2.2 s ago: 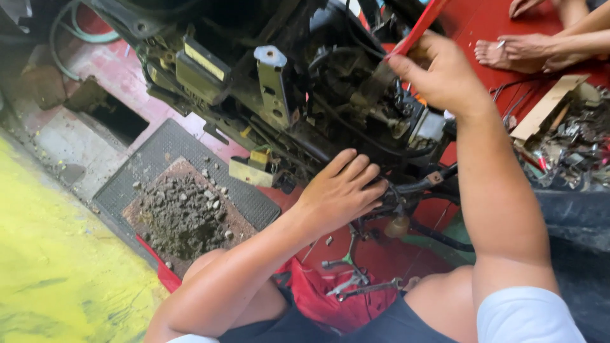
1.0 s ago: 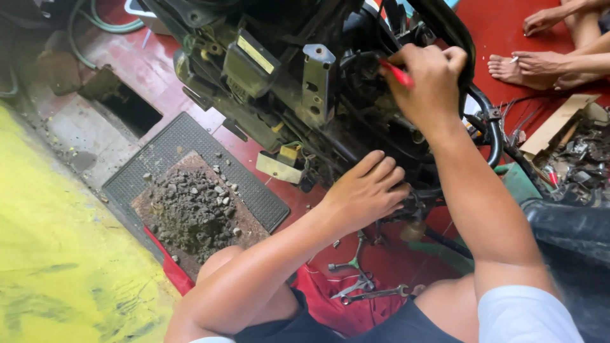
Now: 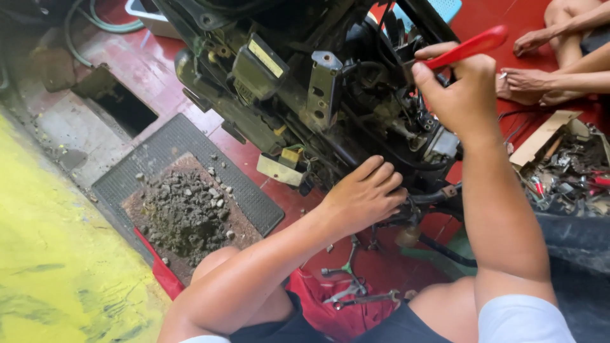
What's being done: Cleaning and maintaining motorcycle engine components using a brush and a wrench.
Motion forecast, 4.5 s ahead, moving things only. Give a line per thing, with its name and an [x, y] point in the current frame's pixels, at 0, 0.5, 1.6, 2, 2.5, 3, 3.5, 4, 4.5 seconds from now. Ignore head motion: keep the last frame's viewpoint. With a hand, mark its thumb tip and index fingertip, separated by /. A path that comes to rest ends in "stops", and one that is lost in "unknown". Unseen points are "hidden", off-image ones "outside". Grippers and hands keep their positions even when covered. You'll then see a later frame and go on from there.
red-handled paintbrush: [444, 59] [440, 71] [419, 68] [403, 77] [412, 71] [412, 70] [394, 74] [409, 65] [400, 75]
right hand: [420, 68]/[420, 61] [408, 83]/[407, 75] [391, 80]/[395, 75] [387, 86]/[389, 78] [389, 75]/[392, 70] [392, 75]/[395, 72] [381, 80]/[384, 76] [386, 79]/[388, 74] [378, 94]/[382, 86]

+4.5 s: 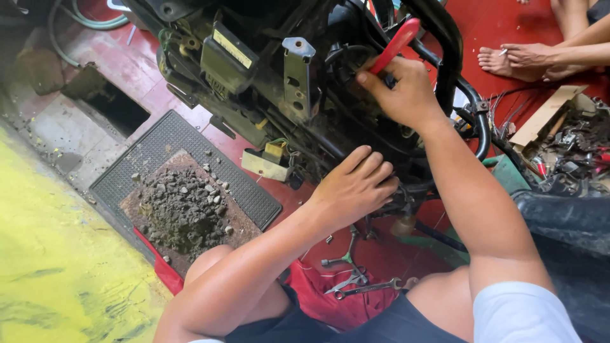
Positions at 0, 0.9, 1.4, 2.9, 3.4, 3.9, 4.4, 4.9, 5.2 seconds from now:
red-handled paintbrush: [385, 57] [388, 66] [399, 57] [383, 68] [404, 54] [435, 59] [382, 92] [385, 156] [374, 144]
left hand: [386, 189]/[390, 174] [388, 193]/[393, 175] [387, 195]/[395, 178] [389, 196]/[397, 177] [394, 200]/[393, 181] [397, 201]/[395, 180] [393, 224]/[397, 198] [334, 168]/[327, 133] [320, 168]/[310, 151]
right hand: [363, 79]/[367, 69] [367, 81]/[369, 70] [374, 73]/[375, 66] [364, 83]/[367, 76] [378, 64]/[386, 54] [408, 74]/[399, 64] [350, 94]/[357, 76] [361, 152]/[362, 142] [350, 144]/[350, 133]

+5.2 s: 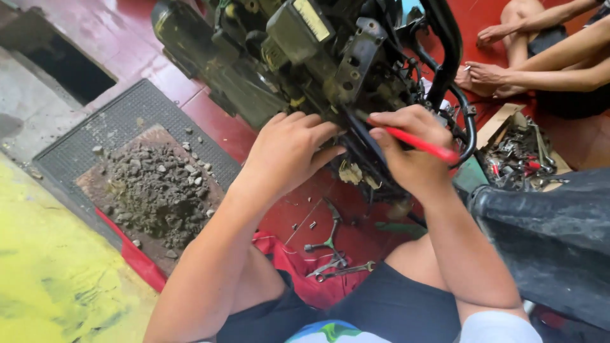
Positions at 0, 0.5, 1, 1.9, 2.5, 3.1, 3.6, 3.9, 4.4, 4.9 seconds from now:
red-handled paintbrush: [398, 135] [411, 127] [415, 135] [393, 136] [392, 141] [404, 140] [408, 136] [414, 140] [406, 126] [384, 130]
left hand: [339, 154]/[331, 137] [337, 145]/[323, 132] [330, 142]/[329, 129] [340, 149]/[332, 134] [338, 146]/[328, 133] [336, 143]/[331, 133] [341, 143]/[334, 137] [341, 143]/[333, 138] [341, 136]/[329, 133] [330, 122]/[322, 121]
right hand: [376, 133]/[376, 123] [384, 121]/[387, 109] [385, 128]/[387, 116] [382, 128]/[382, 116] [378, 133]/[376, 121] [373, 140]/[371, 126] [382, 134]/[379, 119] [384, 134]/[381, 119] [380, 127]/[377, 111] [364, 113]/[365, 104]

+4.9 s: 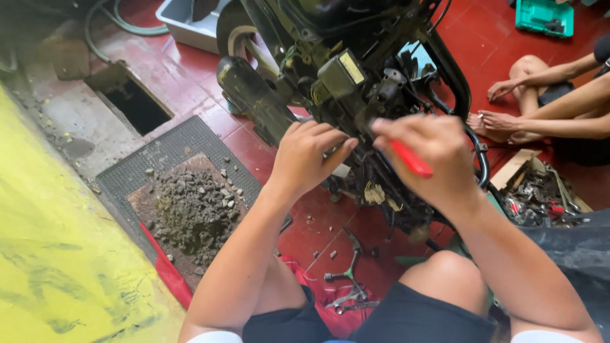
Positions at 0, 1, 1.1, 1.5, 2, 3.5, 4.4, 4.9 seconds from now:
red-handled paintbrush: [400, 150] [438, 185] [428, 199] [413, 179] [435, 164] [444, 118] [436, 123] [419, 120]
left hand: [354, 142]/[346, 141] [351, 143]/[342, 146] [351, 145]/[343, 147] [361, 150]/[354, 149] [352, 144]/[345, 145] [371, 169]/[363, 161] [434, 215]/[428, 207] [424, 209]/[421, 205]
right hand: [384, 135]/[385, 128] [419, 179]/[418, 163] [413, 188]/[414, 172] [388, 170]/[389, 158] [410, 156]/[407, 146] [422, 115]/[425, 105] [418, 123]/[419, 116] [405, 129]/[407, 125]

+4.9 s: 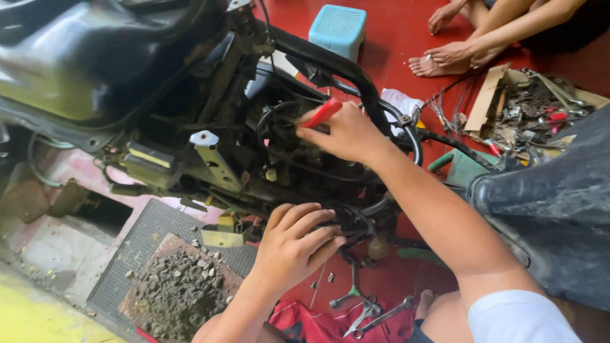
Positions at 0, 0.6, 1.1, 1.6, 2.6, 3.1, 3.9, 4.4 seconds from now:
red-handled paintbrush: [315, 119] [349, 104] [347, 97] [358, 86] [368, 99] [367, 100] [363, 102] [371, 85]
left hand: [343, 235]/[340, 229] [349, 220]/[340, 209] [348, 225]/[344, 200] [345, 226]/[343, 200] stops
right hand: [306, 138]/[308, 130] [328, 121]/[329, 115] [335, 118]/[335, 116] [344, 99]/[344, 94] [360, 115]/[373, 114] [361, 115]/[375, 116] [356, 116]/[372, 115] [367, 93]/[367, 86]

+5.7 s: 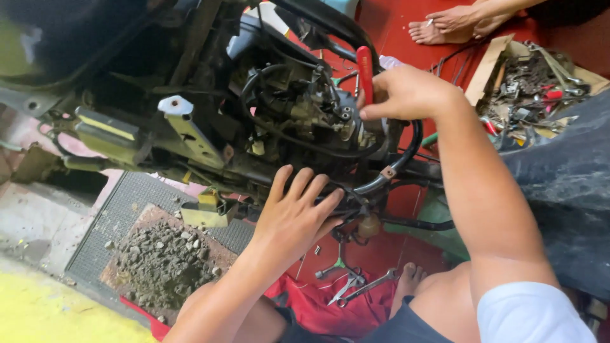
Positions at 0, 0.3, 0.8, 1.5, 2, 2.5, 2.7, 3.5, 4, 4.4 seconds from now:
red-handled paintbrush: [367, 91] [373, 93] [372, 108] [378, 105] [372, 118] [385, 83] [374, 87] [369, 65] [353, 70] [342, 81]
right hand: [366, 118]/[365, 109] [369, 113]/[364, 106] [374, 131]/[363, 124] [378, 124]/[369, 116] [376, 137]/[366, 129] [373, 110]/[364, 97] [368, 106]/[359, 92] [354, 85]/[353, 76] [343, 85]/[345, 76] [334, 100]/[333, 88]

